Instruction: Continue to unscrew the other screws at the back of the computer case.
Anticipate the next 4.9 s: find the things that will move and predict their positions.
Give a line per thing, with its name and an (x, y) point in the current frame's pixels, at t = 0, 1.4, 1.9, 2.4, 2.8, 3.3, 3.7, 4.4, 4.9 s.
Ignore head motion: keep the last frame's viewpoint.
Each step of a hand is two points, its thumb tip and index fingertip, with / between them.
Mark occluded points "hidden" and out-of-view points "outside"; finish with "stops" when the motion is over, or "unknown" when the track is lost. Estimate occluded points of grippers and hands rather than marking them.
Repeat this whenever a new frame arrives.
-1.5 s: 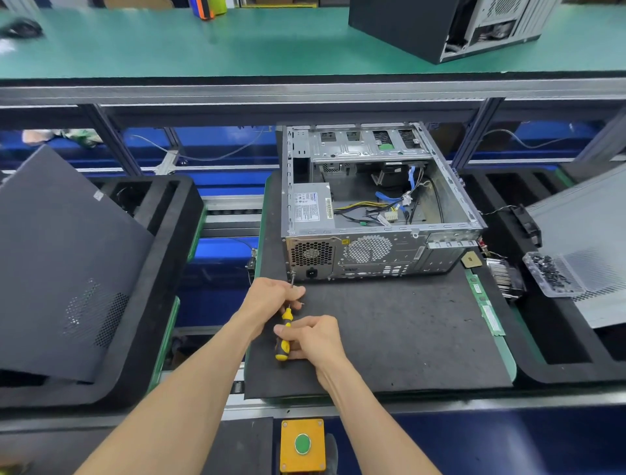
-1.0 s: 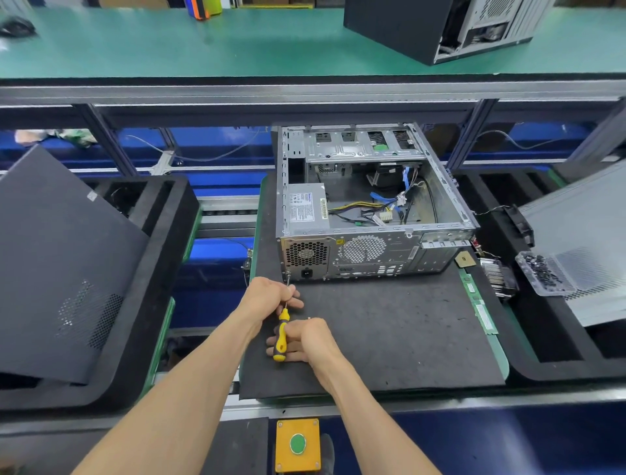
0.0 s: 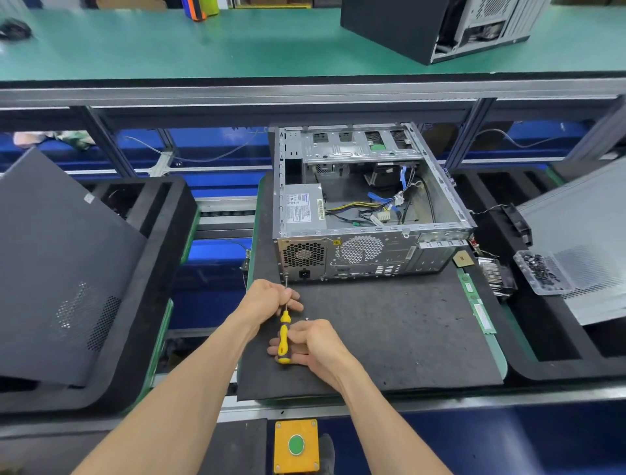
yellow and black screwdriver: (285, 323) (285, 322) (288, 324) (318, 323) (331, 323) (330, 320) (324, 321) stops
left hand: (284, 291)/(295, 298) (296, 291)/(293, 303) (288, 283)/(294, 287) (298, 290)/(301, 295) (325, 287)/(324, 290) (328, 287)/(325, 292) (332, 295)/(316, 304) (323, 292)/(320, 305) (332, 299)/(314, 301)
right hand: (291, 334)/(280, 333) (268, 332)/(277, 333) (287, 335)/(281, 339) (320, 338)/(314, 339) (335, 334)/(331, 338) (333, 330)/(332, 329) (316, 334)/(325, 333) (312, 328)/(319, 335) (317, 318)/(318, 330)

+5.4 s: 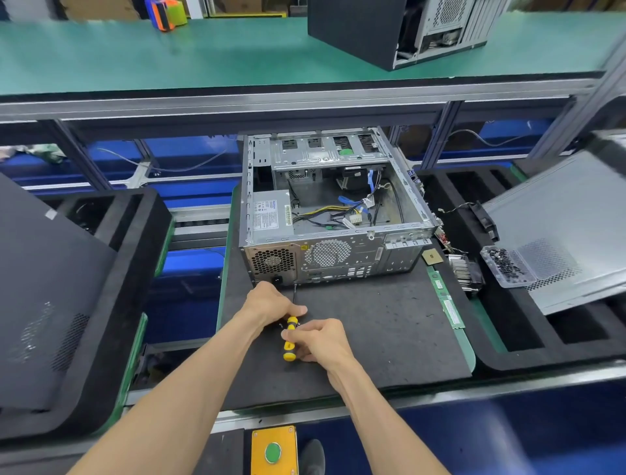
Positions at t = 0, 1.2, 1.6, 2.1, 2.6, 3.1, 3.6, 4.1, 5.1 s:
yellow and black screwdriver: (292, 323) (303, 324) (299, 325) (300, 324) (301, 322) (298, 324) (295, 325) (297, 325) (311, 330)
left hand: (306, 307)/(288, 309) (302, 298)/(303, 307) (304, 296)/(299, 308) (299, 307)/(302, 310) (297, 303)/(298, 312) (305, 305)/(294, 311) (290, 307)/(298, 312) (291, 307)/(298, 311) (280, 289)/(281, 291)
right hand: (283, 334)/(290, 334) (306, 331)/(293, 343) (291, 336)/(293, 337) (300, 338)/(291, 346) (296, 324)/(289, 342) (280, 334)/(289, 344) (293, 335)/(290, 341) (300, 332)/(291, 338) (315, 336)/(313, 339)

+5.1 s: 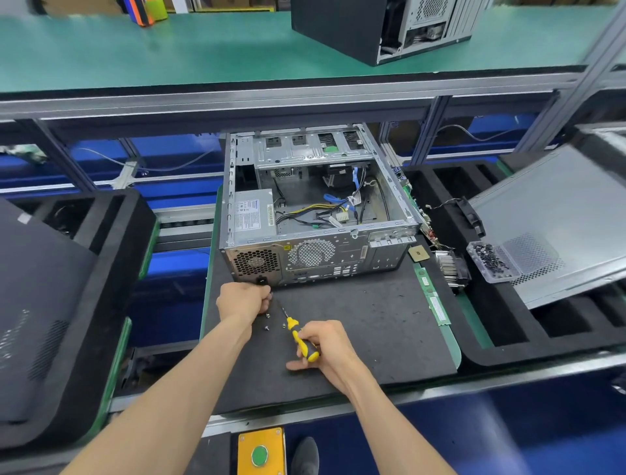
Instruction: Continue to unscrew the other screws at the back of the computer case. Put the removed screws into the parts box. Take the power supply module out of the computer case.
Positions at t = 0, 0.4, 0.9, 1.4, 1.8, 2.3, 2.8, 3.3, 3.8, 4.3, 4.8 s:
yellow and black screwdriver: (295, 331) (308, 315) stops
small silver screws: (273, 323) (273, 323) (298, 319) (325, 314) (347, 310) (423, 291) (520, 266) hidden hidden hidden hidden
left hand: (265, 290)/(266, 292) (268, 318)/(268, 313) (268, 327)/(270, 325) (261, 338)/(270, 329) (341, 305)/(347, 304) (369, 307)/(374, 286) (387, 315)/(394, 284) (390, 315)/(395, 283) (376, 281)/(380, 264) (263, 204)/(262, 192) (273, 199)/(254, 177)
right hand: (300, 337)/(297, 340) (311, 321)/(313, 321) (285, 332)/(282, 331) (313, 311)/(305, 312) (347, 303)/(343, 300) (424, 279)/(412, 274) (536, 247)/(521, 251) (529, 235)/(507, 247) (426, 221)/(424, 211) (281, 266)/(300, 234) (277, 263)/(298, 239)

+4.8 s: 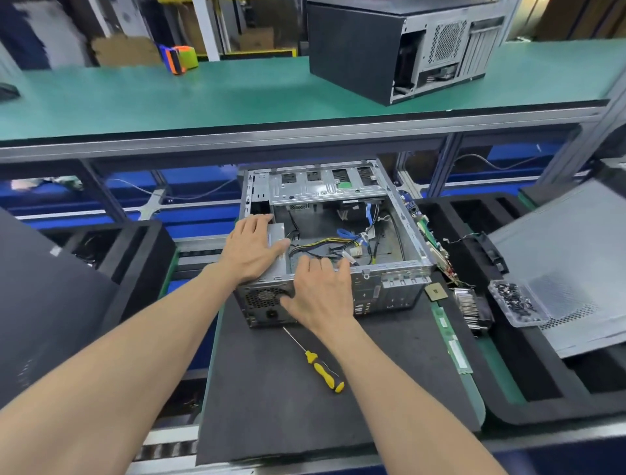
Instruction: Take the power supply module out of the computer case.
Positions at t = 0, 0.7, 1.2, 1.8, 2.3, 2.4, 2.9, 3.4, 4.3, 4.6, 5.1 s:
gray power supply with cables: (264, 264) (267, 253) (267, 251) (285, 243) (284, 243) (282, 242) (275, 238) (303, 212) (291, 209) (265, 222) (304, 253)
left hand: (285, 237)/(268, 214) (275, 273)/(291, 208) (275, 272)/(289, 208) (292, 265)/(307, 199) (297, 269)/(312, 225) (296, 269)/(310, 228) (285, 259)/(302, 221) (294, 222)/(303, 172) (271, 191)/(260, 197) (239, 208)/(247, 213) (282, 220)/(292, 224)
right hand: (287, 301)/(309, 277) (288, 287)/(300, 275) (292, 288)/(302, 274) (289, 291)/(300, 266) (320, 256)/(313, 255) (318, 257)/(312, 254) (328, 249)/(327, 254) (337, 197)/(319, 215) (332, 194)/(324, 192) (375, 180)/(382, 178) (264, 200)/(252, 197)

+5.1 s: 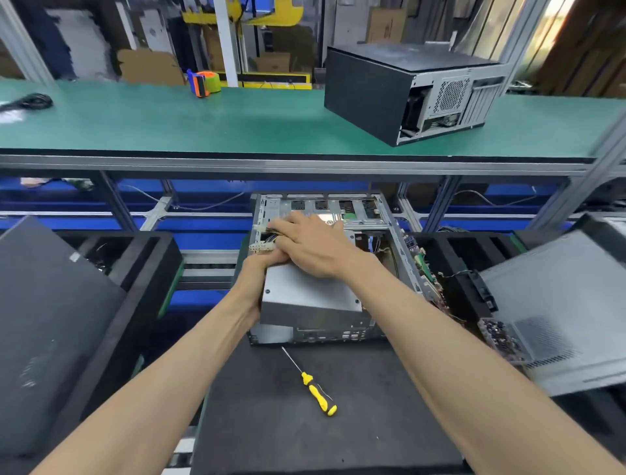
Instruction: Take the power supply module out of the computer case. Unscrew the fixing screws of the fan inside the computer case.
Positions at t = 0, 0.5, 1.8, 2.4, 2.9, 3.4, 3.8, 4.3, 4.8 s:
yellow and black screwdriver: (310, 383) (310, 383) (310, 383) (310, 383) (313, 378) (330, 356) (348, 327) (366, 266) (380, 226)
gray power supply with cables: (311, 282) (304, 320) (249, 398) (252, 395) (255, 394) (252, 392) (252, 392) (252, 392) hidden
left hand: (294, 252)/(303, 255) (280, 299)/(294, 297) (225, 384)/(235, 374) (230, 352)/(194, 331) (234, 361)/(243, 367) (309, 317)/(310, 310) (326, 283)/(330, 281) (331, 244)/(333, 246) (339, 227)/(337, 233)
right hand: (279, 233)/(268, 228) (265, 282)/(248, 254) (220, 367)/(207, 344) (257, 349)/(251, 352) (312, 384)/(313, 373) (330, 365)/(329, 358) (347, 333)/(346, 325) (370, 262)/(373, 262) (385, 224)/(388, 221)

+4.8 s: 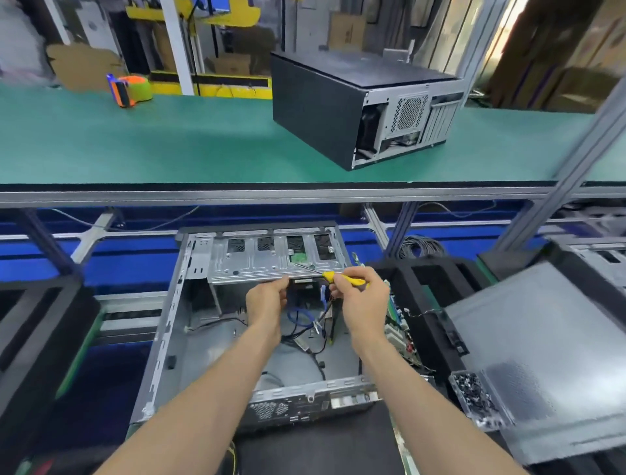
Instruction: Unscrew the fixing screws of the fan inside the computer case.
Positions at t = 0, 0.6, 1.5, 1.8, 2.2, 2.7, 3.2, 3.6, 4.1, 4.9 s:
yellow and black screwdriver: (333, 277) (325, 256) (306, 221) (302, 216) (301, 214) (285, 210) stops
left hand: (285, 275)/(283, 283) (300, 281)/(291, 280) (303, 285)/(301, 282) stops
right hand: (337, 276)/(340, 274) (332, 255)/(335, 255) (312, 225)/(309, 218) (306, 218)/(305, 212) (297, 212)/(303, 208) (274, 198)/(265, 202) (273, 182)/(283, 192) (279, 207)/(281, 207) (280, 206)/(286, 206) (291, 220)/(276, 219)

